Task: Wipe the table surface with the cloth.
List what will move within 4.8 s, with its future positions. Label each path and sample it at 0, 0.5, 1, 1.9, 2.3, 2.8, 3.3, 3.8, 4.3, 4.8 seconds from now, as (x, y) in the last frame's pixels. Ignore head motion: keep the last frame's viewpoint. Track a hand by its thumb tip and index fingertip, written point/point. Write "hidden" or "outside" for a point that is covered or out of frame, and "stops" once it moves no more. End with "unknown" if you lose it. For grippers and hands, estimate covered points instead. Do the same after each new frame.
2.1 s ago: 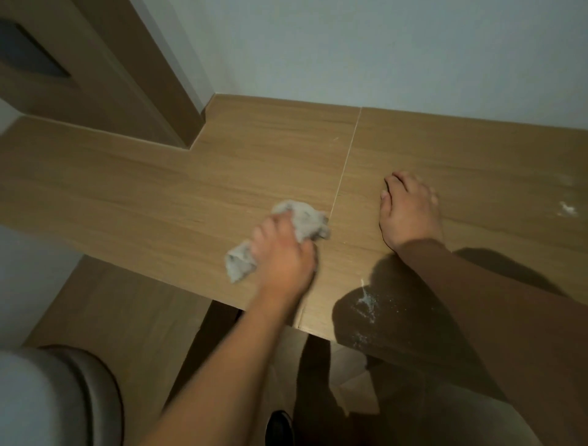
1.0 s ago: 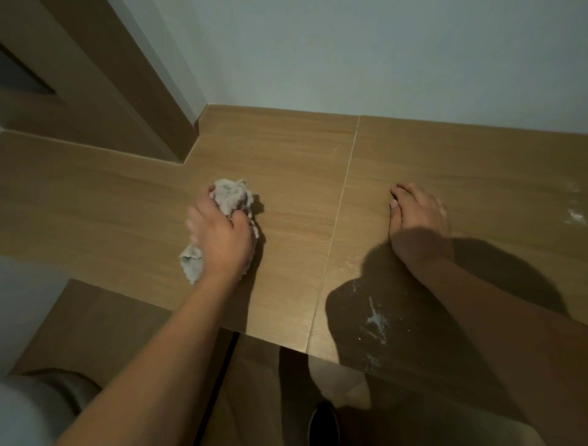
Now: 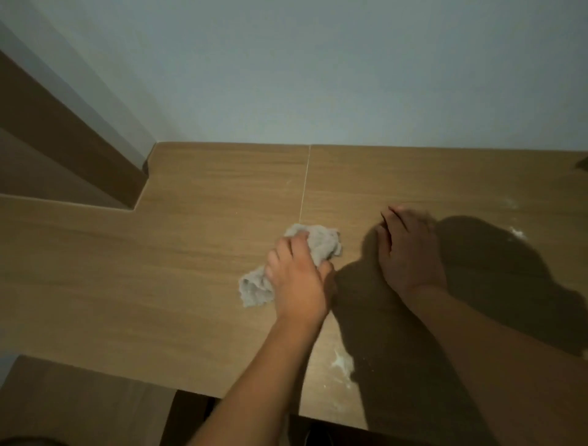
light grey cleaning cloth: (294, 260) (253, 203) (234, 177) (304, 244) (256, 362) (313, 370) (409, 362) (368, 308) (295, 255) (280, 210)
left hand: (317, 260)/(300, 237) (277, 194)/(254, 178) (254, 162)/(229, 155) (327, 246)/(315, 218) (286, 360)/(250, 331) (331, 359)/(300, 327) (443, 366)/(408, 315) (399, 308)/(367, 274) (320, 245)/(288, 230) (296, 197)/(269, 183)
right hand: (384, 226)/(388, 215) (384, 225)/(387, 213) (385, 226)/(387, 211) (384, 229)/(386, 213) (454, 263)/(449, 242) (454, 264)/(450, 243) (455, 262)/(449, 241) (458, 264)/(450, 246) (458, 263)/(448, 246) (458, 268)/(449, 246)

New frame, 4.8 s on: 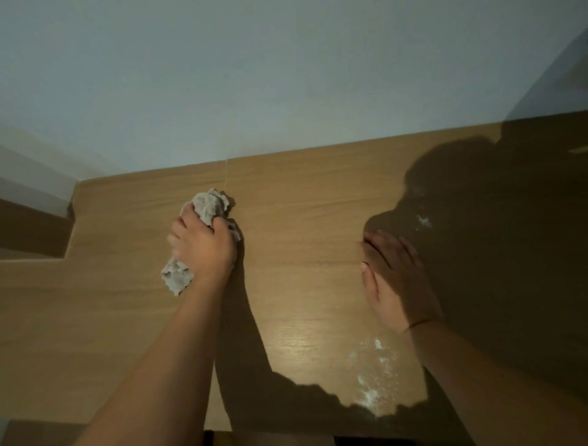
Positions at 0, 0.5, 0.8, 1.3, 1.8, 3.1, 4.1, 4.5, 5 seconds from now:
light grey cleaning cloth: (202, 235) (214, 196) (306, 178) (266, 311) (285, 375) (274, 291) (381, 247) (323, 214) (281, 193)
left hand: (215, 220)/(187, 210) (223, 178)/(197, 176) (323, 168)/(306, 144) (282, 310)/(262, 278) (318, 370)/(281, 337) (297, 278)/(261, 263) (402, 242)/(375, 213) (347, 202)/(315, 190) (291, 174)/(264, 176)
right hand: (370, 266)/(364, 244) (368, 264)/(361, 244) (369, 264)/(361, 243) (369, 262)/(363, 242) (447, 263)/(440, 246) (473, 251)/(475, 235) (477, 253)/(474, 234) stops

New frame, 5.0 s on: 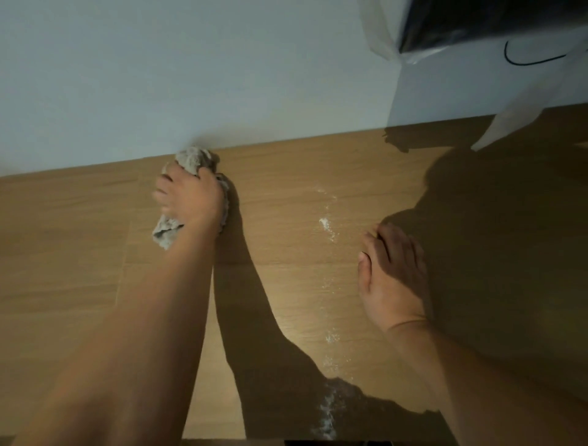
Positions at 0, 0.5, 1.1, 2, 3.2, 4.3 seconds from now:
light grey cleaning cloth: (191, 193) (267, 177) (303, 202) (228, 350) (338, 400) (367, 320)
left hand: (198, 174)/(174, 176) (275, 155)/(256, 134) (306, 178)/(293, 168) (251, 339)/(219, 315) (359, 399)/(315, 353) (399, 316)/(373, 292)
right hand: (370, 254)/(372, 236) (372, 252)/(372, 236) (370, 255)/(373, 236) (367, 252)/(368, 235) (447, 266)/(441, 246) (451, 267)/(442, 249)

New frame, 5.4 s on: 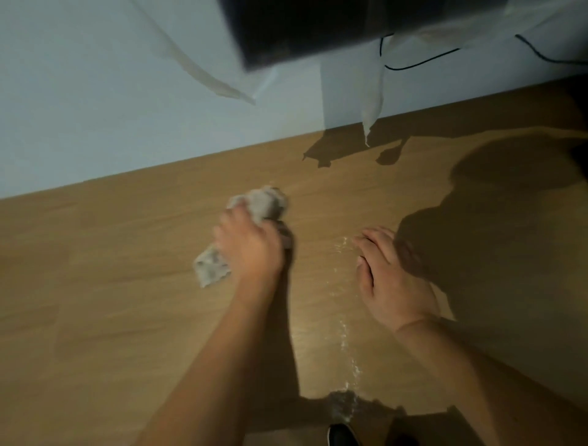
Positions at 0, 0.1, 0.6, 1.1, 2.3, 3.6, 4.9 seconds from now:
light grey cleaning cloth: (246, 233) (296, 233) (284, 225) (198, 218) (297, 161) (354, 294) (322, 341)
left hand: (262, 221)/(244, 206) (307, 225)/(298, 206) (292, 220)/(276, 202) (210, 197)/(178, 192) (317, 143)/(302, 123) (374, 308)/(373, 272) (322, 322)/(283, 305)
right hand: (366, 261)/(359, 243) (368, 264)/(360, 244) (415, 215)/(416, 200) (411, 218)/(413, 200) (416, 216)/(415, 203) (412, 216)/(413, 200) (413, 215)/(412, 197)

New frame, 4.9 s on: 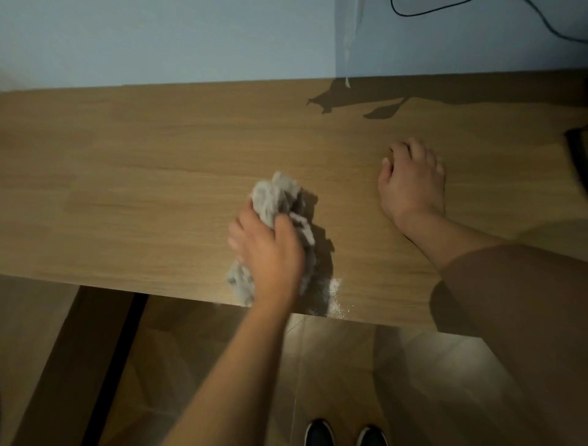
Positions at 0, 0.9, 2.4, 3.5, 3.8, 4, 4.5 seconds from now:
light grey cleaning cloth: (274, 235) (279, 206) (401, 158) (409, 277) (272, 249) (348, 241) (485, 324)
left hand: (276, 215)/(250, 199) (302, 202)/(293, 174) (446, 146)/(435, 123) (473, 306)/(466, 268) (316, 243)/(288, 221) (394, 235)/(366, 210) (566, 374)/(577, 331)
right hand: (390, 160)/(397, 149) (420, 232)/(420, 208) (516, 220)/(510, 207) (515, 218)/(513, 200) (583, 237)/(569, 210) outside outside

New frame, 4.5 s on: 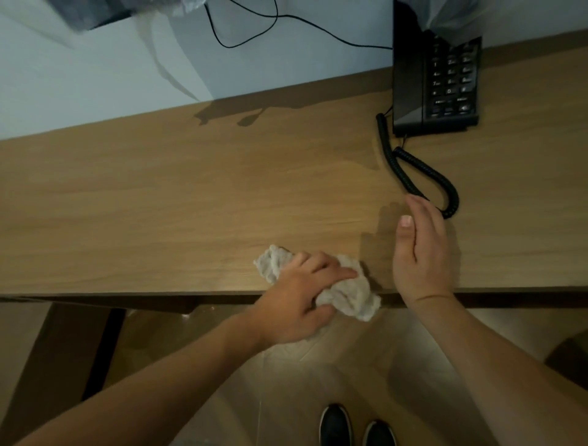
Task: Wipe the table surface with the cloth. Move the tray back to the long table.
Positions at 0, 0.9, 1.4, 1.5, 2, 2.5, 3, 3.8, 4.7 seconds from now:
light grey cleaning cloth: (322, 283) (294, 211) (289, 214) (289, 214) (289, 214) hidden hidden hidden hidden
left hand: (335, 304)/(356, 271) (318, 210)/(294, 167) (548, 265)/(532, 188) outside unknown
right hand: (409, 215)/(406, 195) (389, 229)/(400, 206) outside unknown

